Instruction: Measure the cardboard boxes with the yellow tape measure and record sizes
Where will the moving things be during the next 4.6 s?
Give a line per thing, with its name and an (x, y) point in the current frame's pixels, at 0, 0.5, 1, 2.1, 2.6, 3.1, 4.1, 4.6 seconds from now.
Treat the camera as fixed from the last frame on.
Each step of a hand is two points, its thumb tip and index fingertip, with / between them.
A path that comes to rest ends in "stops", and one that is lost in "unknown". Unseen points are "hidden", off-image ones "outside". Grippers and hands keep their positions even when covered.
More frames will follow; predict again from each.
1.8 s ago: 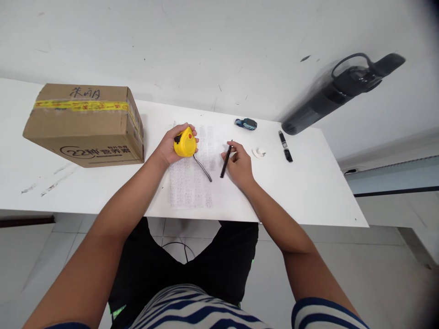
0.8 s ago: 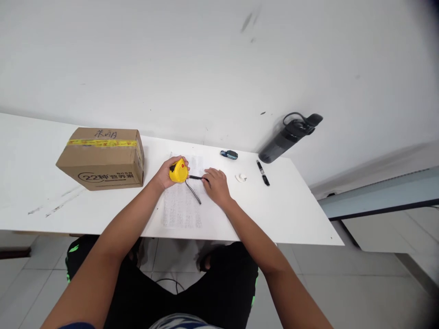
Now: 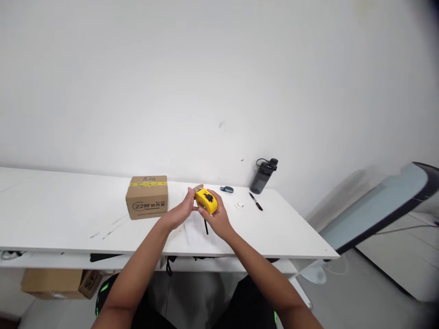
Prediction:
cardboard box with yellow tape: (147, 196) (150, 199) (161, 221) (170, 222) (165, 222) (169, 222) (174, 224) (173, 223)
yellow tape measure: (206, 200) (205, 209) (148, 192) (161, 201) (160, 185) (157, 189) (186, 239) (183, 230)
left hand: (196, 188)/(205, 189) (138, 194)/(137, 197) (147, 211)/(137, 200) (155, 213)/(141, 203) (143, 196)/(139, 189) (149, 199)/(155, 197) (154, 200)/(163, 199) (155, 200)/(163, 199)
right hand: (199, 208)/(206, 190) (202, 213)/(202, 207) (142, 201)/(148, 191) (161, 210)/(165, 198) (155, 189)/(163, 179) (156, 198)/(157, 189) (181, 243)/(186, 224) (178, 235)/(181, 215)

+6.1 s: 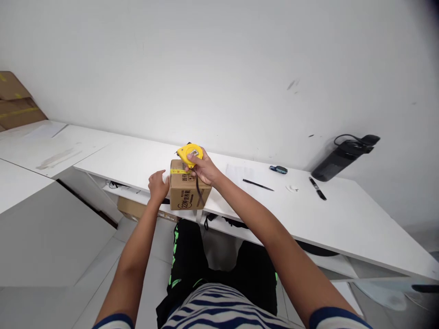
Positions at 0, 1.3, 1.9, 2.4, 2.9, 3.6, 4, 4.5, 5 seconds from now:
cardboard box with yellow tape: (189, 187) (196, 183) (197, 182) (197, 191) (194, 173) (192, 161) stops
yellow tape measure: (191, 154) (224, 174) (227, 175) (193, 164) (259, 146) (254, 178) (237, 172) stops
thin black pen: (258, 185) (258, 185) (258, 185) (258, 185) (258, 185) (258, 185) (256, 178) (281, 184) (277, 186)
left hand: (167, 175)/(165, 172) (179, 174)/(179, 164) (180, 174)/(179, 164) (180, 174)/(178, 164) (182, 162)/(180, 157) (246, 165)/(246, 167) (236, 159)/(240, 162) stops
right hand: (187, 155)/(191, 150) (222, 183)/(223, 170) (225, 185)/(226, 172) (190, 172)/(193, 162) (249, 151)/(262, 138) (259, 180)/(251, 176) (267, 180)/(265, 181) (264, 176)/(262, 186) (259, 181)/(263, 191)

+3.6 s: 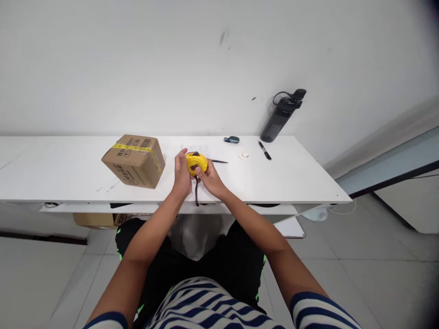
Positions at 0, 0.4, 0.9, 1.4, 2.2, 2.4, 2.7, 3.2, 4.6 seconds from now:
yellow tape measure: (197, 163) (186, 158) stops
thin black pen: (217, 161) (209, 158) (229, 160) (227, 162) (228, 161) (228, 161) (229, 161) (229, 161) (216, 157)
left hand: (182, 152)/(188, 153) (184, 144)/(188, 147) stops
right hand: (200, 165)/(196, 160) (219, 159)/(218, 160) (213, 156)/(214, 166) (210, 162)/(215, 171) (211, 161)/(215, 170) (211, 161)/(215, 169) (211, 162)/(215, 170) (212, 161)/(216, 169) (223, 157)/(224, 151)

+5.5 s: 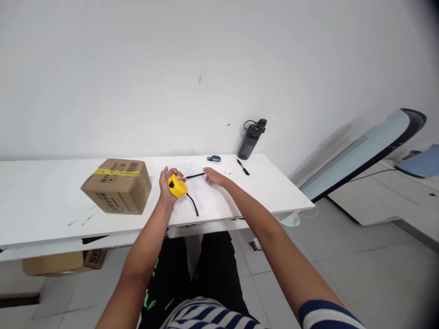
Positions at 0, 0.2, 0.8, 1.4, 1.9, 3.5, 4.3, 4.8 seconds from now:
cardboard box with yellow tape: (118, 186) (118, 186) (125, 198) (126, 201) (129, 195) (136, 197) (146, 200) (148, 196)
yellow tape measure: (177, 186) (168, 204) (112, 167) (91, 176) (148, 179) (145, 171) (121, 176) (169, 185)
thin black pen: (197, 175) (190, 193) stops
left hand: (166, 166)/(174, 175) (153, 178)/(163, 190) (94, 185)/(83, 181) (95, 191)/(98, 181) (97, 188)/(97, 178) (113, 193)/(91, 185) (127, 190)/(125, 178) (126, 188)/(125, 177)
right hand: (202, 173)/(202, 170) (182, 216)/(178, 187) (98, 172)/(109, 154) (86, 187)/(93, 173) (150, 189)/(154, 179) (142, 180)/(145, 168) (119, 183)/(115, 163) (165, 195)/(163, 175)

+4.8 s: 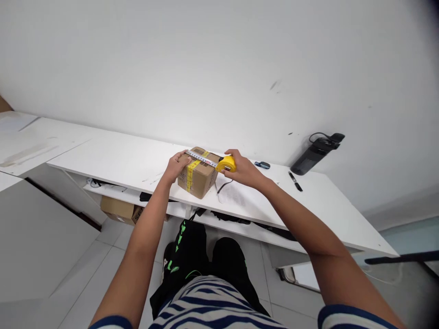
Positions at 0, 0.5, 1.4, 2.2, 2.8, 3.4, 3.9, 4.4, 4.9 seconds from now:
cardboard box with yellow tape: (198, 173) (197, 173) (195, 173) (191, 182) (192, 179) (193, 177) (193, 166) (196, 152) (196, 152)
yellow tape measure: (226, 164) (225, 164) (229, 150) (189, 158) (218, 161) (210, 159) (242, 145) (249, 163) (232, 164)
thin black pen: (245, 176) (245, 176) (245, 176) (245, 176) (245, 176) (245, 176) (245, 176) (259, 164) (265, 159)
left hand: (191, 158)/(188, 151) (192, 158)/(189, 151) (178, 172)/(175, 159) (172, 175)/(166, 169) (177, 175)/(173, 164) (179, 172)/(175, 161) (182, 162)/(174, 154) (245, 152)/(249, 160) (232, 154)/(233, 159)
right hand: (222, 171)/(222, 155) (222, 171)/(223, 153) (223, 156)/(231, 142) (185, 164)/(182, 150) (213, 167)/(205, 157) (208, 165)/(203, 149) (237, 150)/(250, 131) (259, 163)/(255, 155) (259, 164)/(257, 165)

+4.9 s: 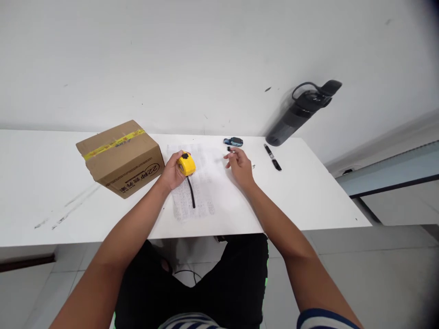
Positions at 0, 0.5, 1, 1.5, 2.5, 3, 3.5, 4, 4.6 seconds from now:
yellow tape measure: (187, 164) (188, 164) (188, 164) (188, 165) (198, 173) stops
thin black pen: (231, 151) (233, 176) (230, 179) (231, 178) (233, 177) (234, 176) (235, 178) (237, 176) (239, 176)
left hand: (183, 149)/(188, 155) (183, 149)/(190, 155) (185, 149)/(189, 156) (186, 149)/(191, 156) (204, 168)/(205, 170) (203, 166)/(204, 169) (202, 170)/(203, 170) stops
right hand: (224, 156)/(223, 155) (209, 173)/(215, 185) (208, 177)/(220, 187) (209, 177)/(216, 188) (210, 175)/(216, 187) (211, 174)/(217, 186) (211, 176)/(217, 188) (213, 171)/(215, 184) (219, 167)/(215, 176)

